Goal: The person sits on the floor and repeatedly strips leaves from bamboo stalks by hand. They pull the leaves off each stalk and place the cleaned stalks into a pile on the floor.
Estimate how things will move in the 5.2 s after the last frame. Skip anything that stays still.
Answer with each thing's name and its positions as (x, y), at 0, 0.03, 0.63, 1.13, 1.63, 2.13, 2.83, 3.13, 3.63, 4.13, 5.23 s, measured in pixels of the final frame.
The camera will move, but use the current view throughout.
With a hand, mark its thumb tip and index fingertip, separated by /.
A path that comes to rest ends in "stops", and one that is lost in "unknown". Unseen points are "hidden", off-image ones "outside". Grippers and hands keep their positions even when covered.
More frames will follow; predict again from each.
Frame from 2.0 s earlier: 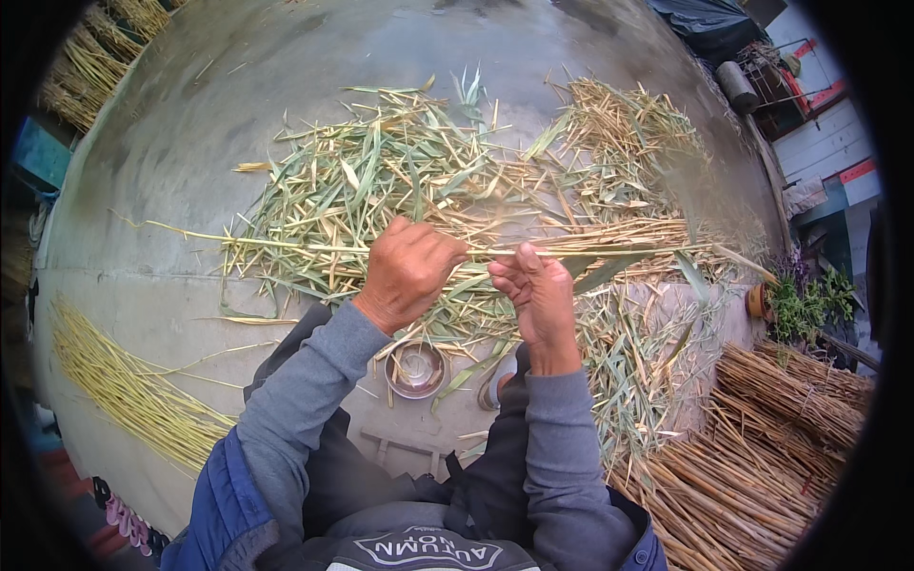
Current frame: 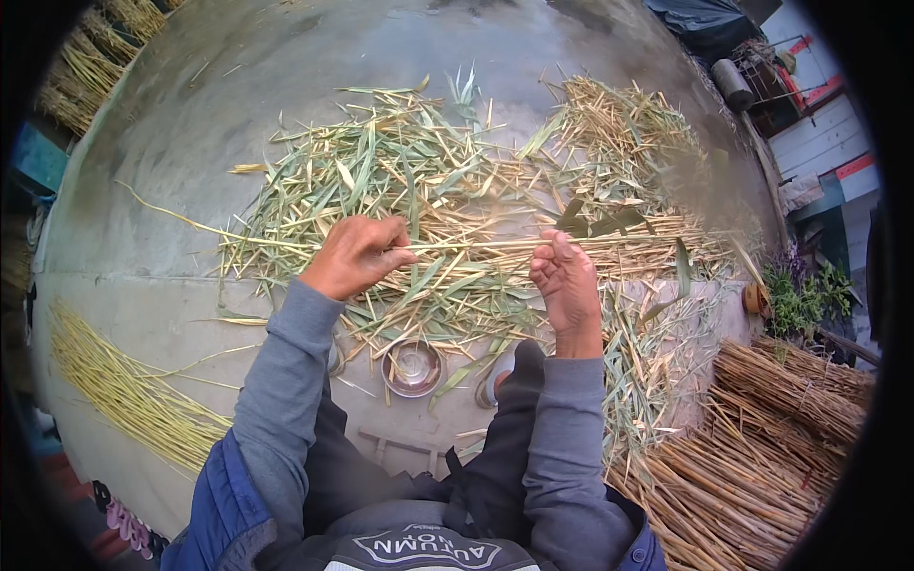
thin leafy bamboo stalk: (421, 248) (421, 247) (429, 262) (431, 268) (432, 257) (444, 265) (431, 265) (432, 265) (440, 269) (446, 273) (433, 258)
left hand: (411, 259)/(394, 249) (408, 259)/(391, 248) (476, 271)/(463, 262) (380, 183)/(373, 188) (462, 264)/(451, 260) (492, 271)/(481, 263) (394, 214)/(382, 200) (476, 262)/(469, 264) (480, 276)/(468, 267) (495, 266)/(491, 262) (459, 263)/(449, 259)
right hand: (553, 238)/(539, 239) (565, 234)/(548, 239) (523, 240)/(506, 242) (555, 248)/(540, 244) (545, 235)/(527, 244) (539, 244)/(523, 255) (565, 247)/(549, 252) (553, 242)/(542, 250) (561, 249)/(542, 260) (537, 247)/(513, 259) (582, 236)/(568, 234)

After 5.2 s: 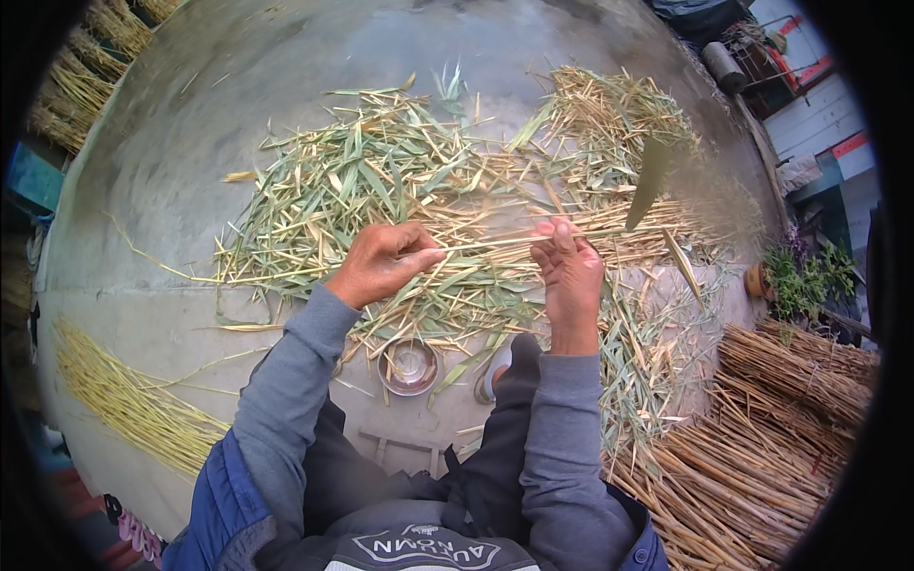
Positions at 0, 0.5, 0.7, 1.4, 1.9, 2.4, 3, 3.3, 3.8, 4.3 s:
thin leafy bamboo stalk: (414, 254) (338, 244) (330, 242) (386, 244) (389, 255) (383, 245) (330, 256) (315, 232) (165, 316) (199, 410)
left hand: (440, 258)/(431, 254) (423, 248)/(409, 243) (412, 239)/(399, 235) (407, 247)/(391, 245) (410, 256)/(396, 253) (403, 249)/(386, 246) (341, 263)/(332, 256) (301, 248)/(292, 251) (165, 321)/(163, 326) (235, 420)/(227, 413)
right hand: (566, 223)/(552, 223) (573, 241)/(565, 241) (548, 258)/(546, 263) (525, 230)/(523, 218) (510, 240)/(523, 236) (532, 243)/(527, 228) (570, 213)/(560, 216) (571, 214)/(563, 216) (484, 219)/(481, 224) (464, 226)/(462, 226)

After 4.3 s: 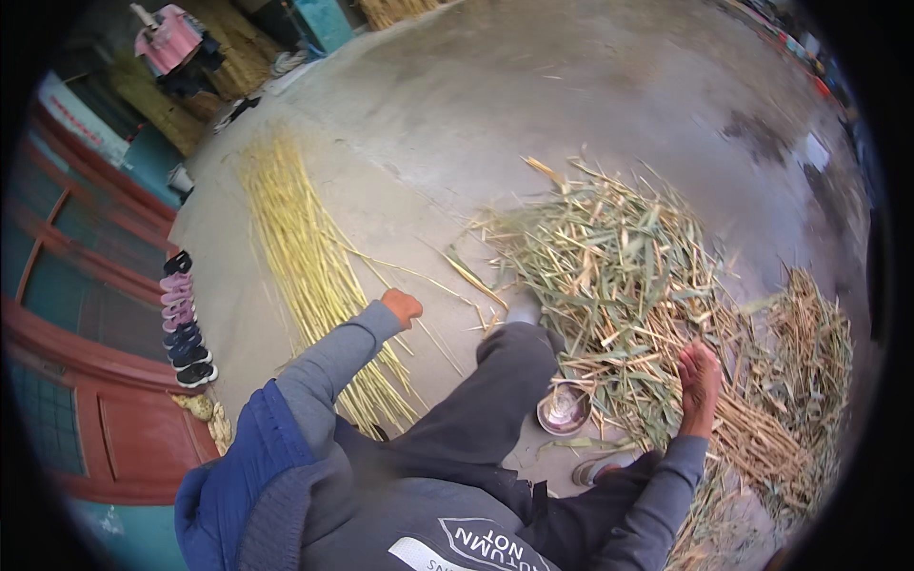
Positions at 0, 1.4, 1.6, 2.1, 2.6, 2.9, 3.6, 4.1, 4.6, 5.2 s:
long bamboo stalk with tan sheaths: hidden hidden (741, 385) (800, 378) (750, 382) (732, 367) (716, 350) (703, 339) (716, 337) (727, 323)
left hand: (406, 326)/(407, 316) (612, 342)/(631, 325) (614, 342)/(631, 325) (606, 346)/(621, 333) (648, 337)/(654, 323) (580, 275)/(583, 264) (664, 304)/(665, 295) (676, 325)/(673, 313) (667, 309)/(658, 297) (668, 298)/(656, 288)
right hand: (699, 344)/(695, 342) (703, 367)/(699, 369) (722, 369)/(718, 369) (783, 372)/(780, 367) (655, 326)/(643, 326) (714, 345)/(707, 345) (719, 343)/(710, 341) (702, 332)/(694, 335) (722, 339)/(712, 341) (727, 342)/(712, 350)

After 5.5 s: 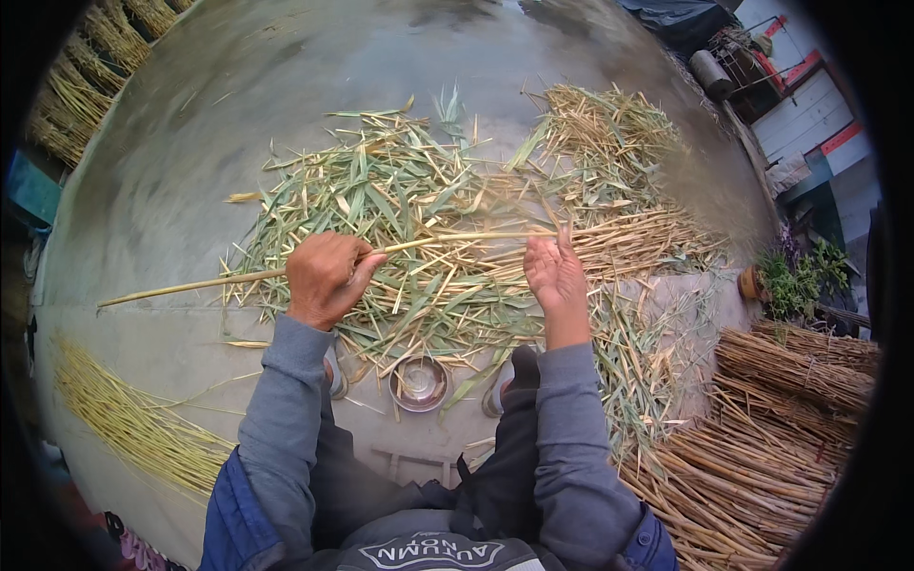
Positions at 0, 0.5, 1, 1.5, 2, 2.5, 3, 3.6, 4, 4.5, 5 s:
long bamboo stalk with tan sheaths: (478, 236) (456, 250) (463, 240) (467, 251) (467, 258) (460, 248) (464, 250) (453, 258) (457, 242) (449, 247) (461, 255)
left hand: (383, 258)/(363, 258) (394, 265)/(378, 255) (300, 268)/(291, 262) (393, 273)/(382, 264) (317, 224)/(299, 217) (380, 265)/(374, 257) (359, 233)/(341, 222) (362, 209)/(350, 203) (390, 263)/(380, 255) (431, 258)/(429, 240) (443, 264)/(443, 251)
right hand: (568, 229)/(550, 234) (463, 240)/(450, 243) (538, 225)/(526, 229) (499, 235)/(492, 236) (525, 239)/(519, 238) (542, 233)/(536, 229) (536, 233)/(532, 231) (477, 245)/(471, 240) (501, 229)/(495, 224) (488, 236)/(481, 233) (496, 239)/(494, 241)

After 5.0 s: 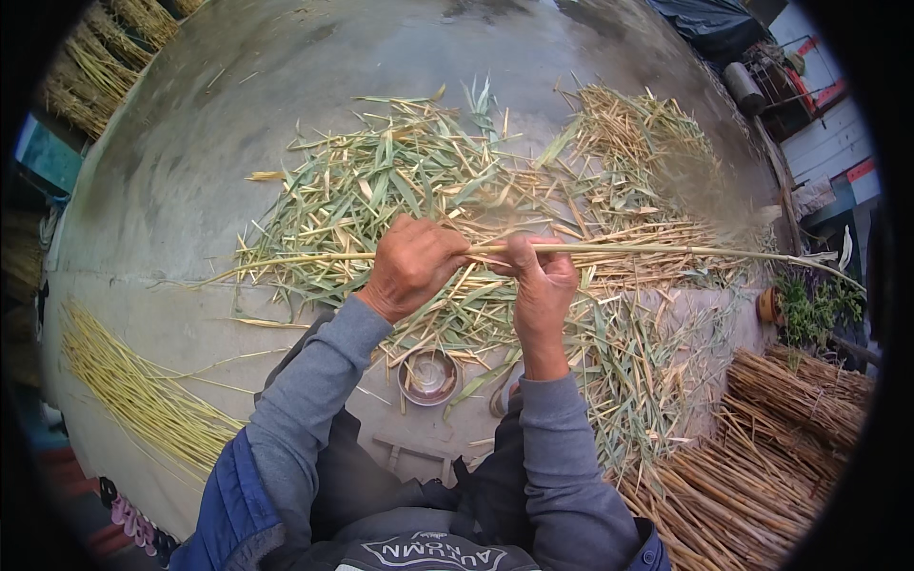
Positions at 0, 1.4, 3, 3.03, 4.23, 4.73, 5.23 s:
long green bamboo leaf: hidden hidden (606, 222) (604, 220) (577, 214) (553, 225) (278, 84)
left hand: (463, 257)/(464, 244) (434, 255)/(432, 247) (442, 260)/(439, 235) (448, 261)/(444, 238) (402, 225)/(400, 219) (429, 258)/(424, 251) (290, 186)/(291, 190)
right hand: (520, 236)/(518, 238) (570, 226)/(565, 232) (506, 238)/(510, 234) (496, 242)/(499, 237) (557, 240)/(552, 239) (552, 244)/(548, 240) (574, 240)/(571, 238)

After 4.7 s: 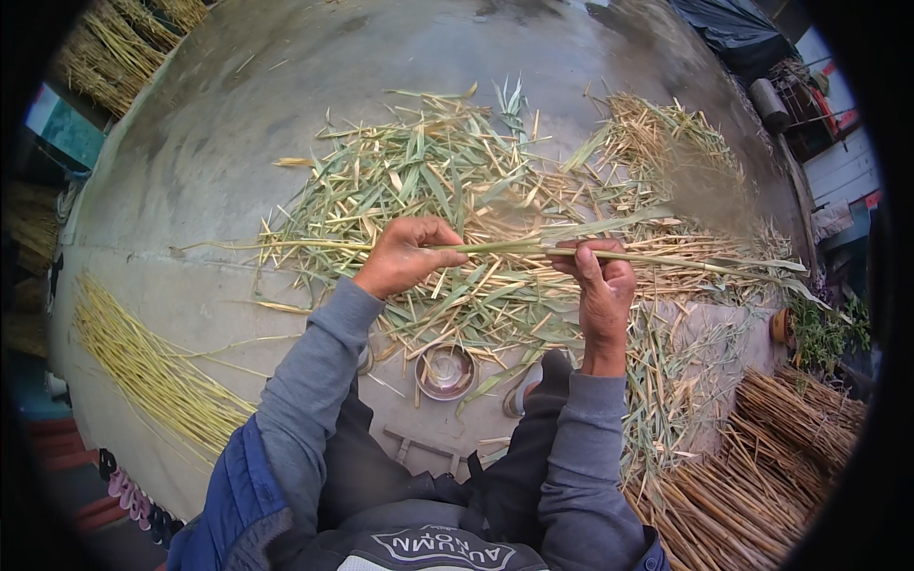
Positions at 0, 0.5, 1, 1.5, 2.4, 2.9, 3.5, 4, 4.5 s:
long green bamboo leaf: (586, 228) (319, 70) hidden hidden hidden hidden hidden hidden hidden
long green bamboo leaf: hidden hidden hidden hidden (742, 276) (612, 248) (595, 235) (596, 208) (598, 233)
left hand: (461, 253)/(457, 246) (326, 172)/(325, 176) (424, 243)/(418, 226) (423, 233)/(416, 230) (444, 240)/(441, 227) (478, 264)/(469, 249) (481, 251)/(477, 245) (448, 255)/(444, 251) (362, 187)/(354, 184)
right hand: (583, 247)/(579, 243) (603, 245)/(601, 243) (601, 235)/(595, 234) (602, 245)/(601, 243) (585, 243)/(584, 239) (521, 250)/(520, 239) (514, 255)/(509, 247) (565, 240)/(562, 234) (582, 248)/(577, 238)

